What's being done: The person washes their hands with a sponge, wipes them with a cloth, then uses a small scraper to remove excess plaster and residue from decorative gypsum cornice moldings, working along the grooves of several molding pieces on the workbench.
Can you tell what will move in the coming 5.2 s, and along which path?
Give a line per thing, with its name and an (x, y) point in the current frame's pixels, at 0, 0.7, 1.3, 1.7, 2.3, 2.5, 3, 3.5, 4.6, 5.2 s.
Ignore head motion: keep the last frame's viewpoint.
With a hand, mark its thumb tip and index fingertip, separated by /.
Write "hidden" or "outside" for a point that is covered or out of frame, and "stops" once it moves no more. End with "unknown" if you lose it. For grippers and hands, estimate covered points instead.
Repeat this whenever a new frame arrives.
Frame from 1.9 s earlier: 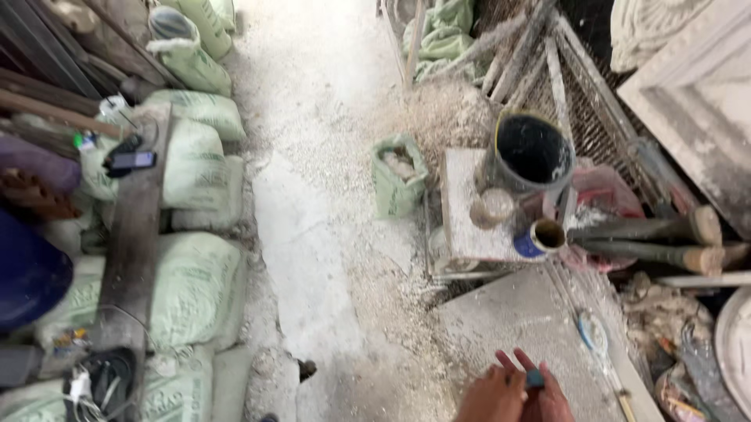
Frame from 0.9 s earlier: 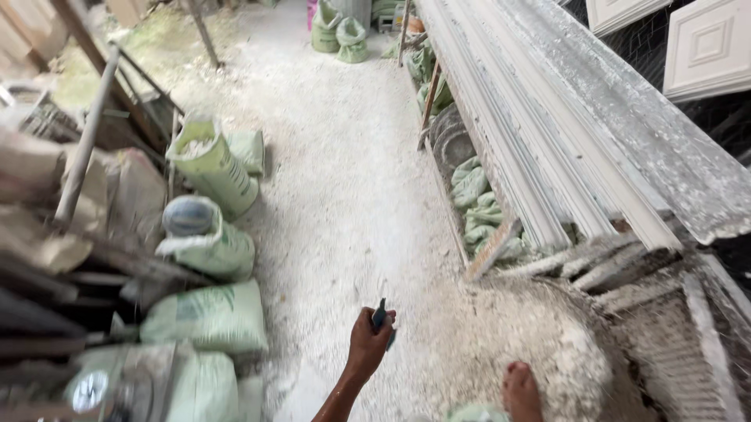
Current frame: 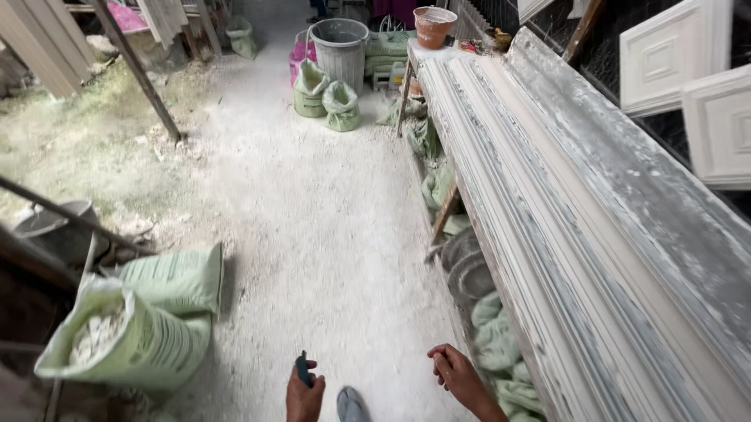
blue flat plastic scraper: (303, 369) (345, 157) (365, 74) (382, 47) (444, 29) (467, 43) (473, 40) (479, 36) (479, 36) hidden
white cloth: (580, 7) (580, 7) (580, 7) (580, 7) (580, 7) (580, 7) outside outside (389, 66) (343, 62)
left hand: (321, 377)/(311, 365) (349, 169)/(348, 171) (368, 98)/(365, 102) (388, 79)/(386, 76) (447, 49)/(445, 60) (466, 62)/(464, 71) (492, 57)/(489, 53) (544, 5)/(552, 10) (395, 50)/(404, 52) (344, 28)/(349, 21)
right hand: (437, 356)/(431, 360) (429, 212)/(422, 215) (407, 140)/(403, 143) (419, 103)/(415, 106) (485, 66)/(482, 69) (508, 57)/(507, 60) outside outside (397, 37)/(400, 47) (360, 45)/(358, 54)

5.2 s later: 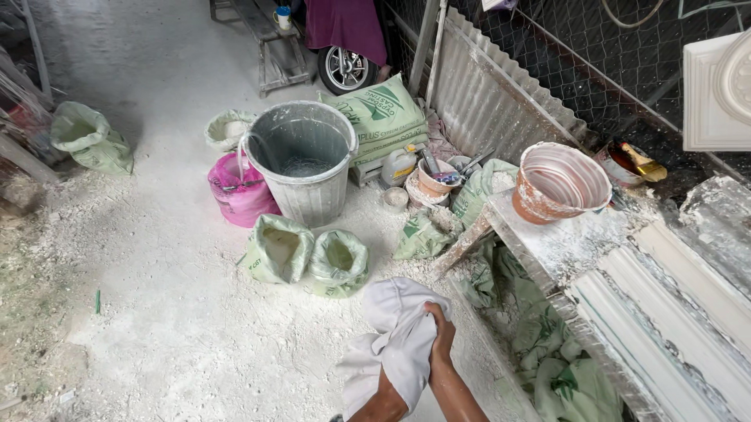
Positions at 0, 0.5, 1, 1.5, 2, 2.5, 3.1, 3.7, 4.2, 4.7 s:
white cloth: (393, 340) (381, 332) (388, 370) (412, 360) (394, 281) (390, 319) (406, 395) (475, 346) (549, 349) (644, 387)
left hand: (426, 346)/(434, 324) (411, 344)/(426, 318) (393, 367)/(410, 337) (465, 404)/(482, 366) (428, 314)/(428, 273) (396, 385)/(422, 342) outside/(450, 404) (521, 364)/(532, 328) (717, 382)/(729, 345) (584, 352)/(587, 333)
right hand: (427, 305)/(419, 310) (429, 310)/(397, 311) (411, 331)/(402, 339) (440, 235)/(439, 227) (432, 308)/(412, 305) (388, 328)/(380, 323) (432, 379)/(421, 361) outside/(502, 368) (648, 361)/(628, 335) (729, 369)/(723, 348)

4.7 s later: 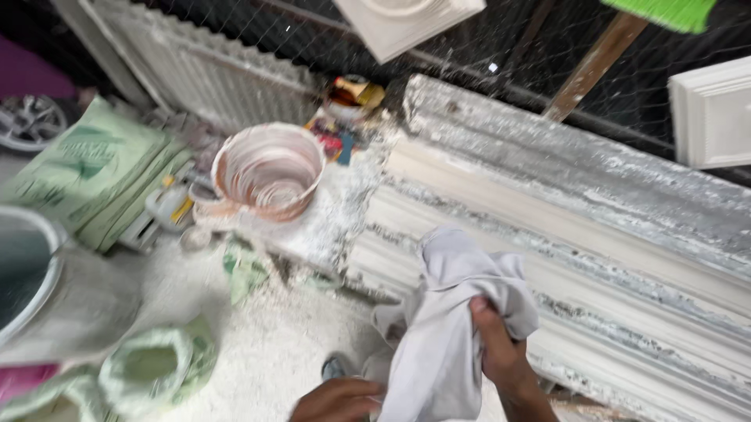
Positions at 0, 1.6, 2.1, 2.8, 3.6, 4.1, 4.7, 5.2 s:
white cloth: (452, 322) (561, 12) stops
plaster-stained orange plastic pot: (269, 171) (269, 171) (269, 171) (283, 194) (223, 145) (240, 130) (262, 130) (267, 136)
small gray rectangular container: hidden hidden hidden hidden (341, 220) (307, 214) (279, 199) (286, 166)
right hand: (467, 315)/(460, 289) (510, 288)/(507, 284) (455, 252)/(445, 249) (350, 194)/(348, 193) (310, 180)/(310, 176) (265, 140)/(270, 140) (259, 120)/(259, 111) (351, 206)/(352, 205)

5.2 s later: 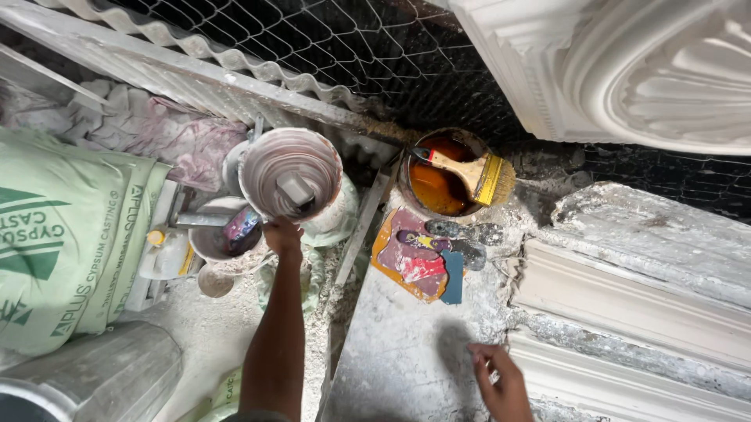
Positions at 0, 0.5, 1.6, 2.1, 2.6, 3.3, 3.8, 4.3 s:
plaster-stained orange plastic pot: (291, 175) (318, 195) (326, 195) stops
purple-handled putty knife: (440, 246) (440, 246) (448, 343) (353, 342) (433, 396) (494, 354) (511, 284) (513, 298)
small thin stick: hidden hidden hidden hidden outside (617, 388) (502, 262) (523, 268)
left hand: (277, 213)/(279, 218) (318, 224)/(307, 233) (417, 385)/(423, 368) (347, 371)/(336, 341) outside/(418, 392) (517, 396)/(498, 379) (509, 318)/(504, 311) (507, 323)/(501, 315)
right hand: (478, 358)/(474, 348) (474, 387)/(471, 378) (442, 364)/(424, 355) (354, 354)/(360, 348) outside/(451, 420) (614, 396)/(602, 367) (526, 272)/(517, 263) (526, 269)/(518, 276)

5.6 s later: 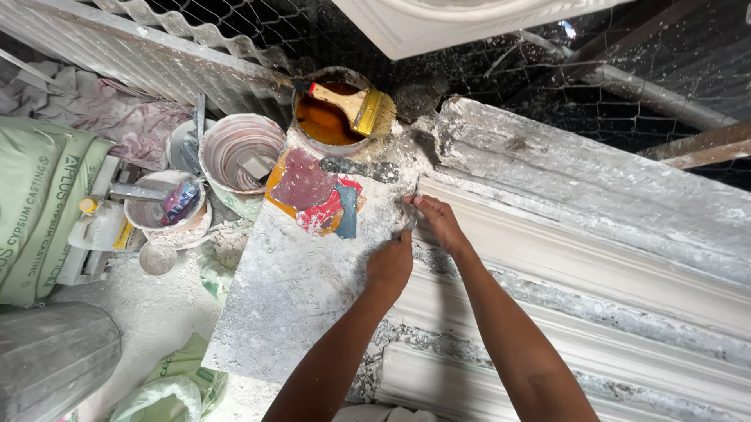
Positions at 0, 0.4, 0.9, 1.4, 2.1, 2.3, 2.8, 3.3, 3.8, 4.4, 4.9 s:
purple-handled putty knife: (408, 225) (411, 222) (404, 222) (404, 225) (389, 252) (404, 221) (404, 227) (394, 229) (399, 228) (407, 209) (411, 216)
small thin stick: (413, 195) (414, 194) (416, 201) (427, 205) (444, 212) stops
left hand: (404, 247)/(402, 242) (411, 245)/(409, 233) (394, 248)/(393, 232) (394, 247)/(394, 235) (401, 232)/(399, 228) (395, 235)/(396, 225) (391, 247)/(392, 238) (383, 247)/(384, 236) (383, 247)/(388, 237) (402, 227)/(399, 222) (409, 236)/(407, 231)
right hand: (418, 200)/(405, 201) (418, 197)/(405, 200) (423, 190)/(409, 201) (431, 198)/(427, 210) (439, 213)/(444, 215) (435, 213)/(446, 217) (439, 214)/(445, 215) (438, 215)/(442, 212) (439, 216)/(442, 213) (438, 210)/(444, 210) (436, 207)/(440, 205)

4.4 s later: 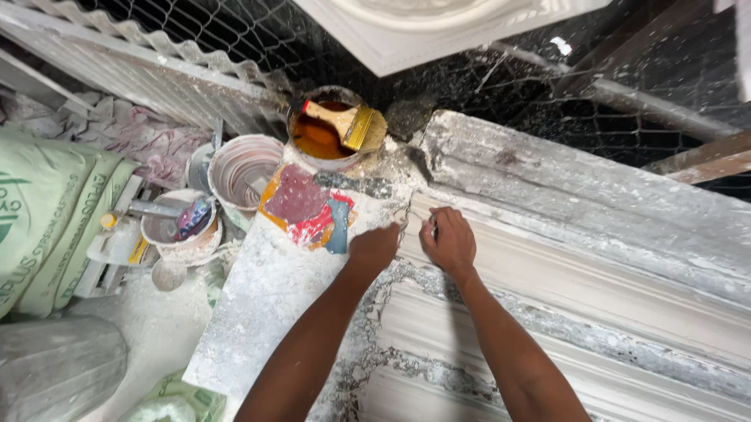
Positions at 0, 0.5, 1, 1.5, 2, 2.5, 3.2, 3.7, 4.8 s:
purple-handled putty knife: (399, 223) (402, 230) (400, 229) (408, 222) (407, 214) (417, 206) (357, 282) (368, 265) (389, 229)
left hand: (393, 241)/(391, 236) (399, 251)/(398, 245) (387, 244)/(388, 233) (399, 247)/(398, 241) (420, 214)/(414, 214) (411, 220)/(408, 217) (344, 315)/(354, 288) (355, 289)/(364, 269) (375, 242)/(378, 238)

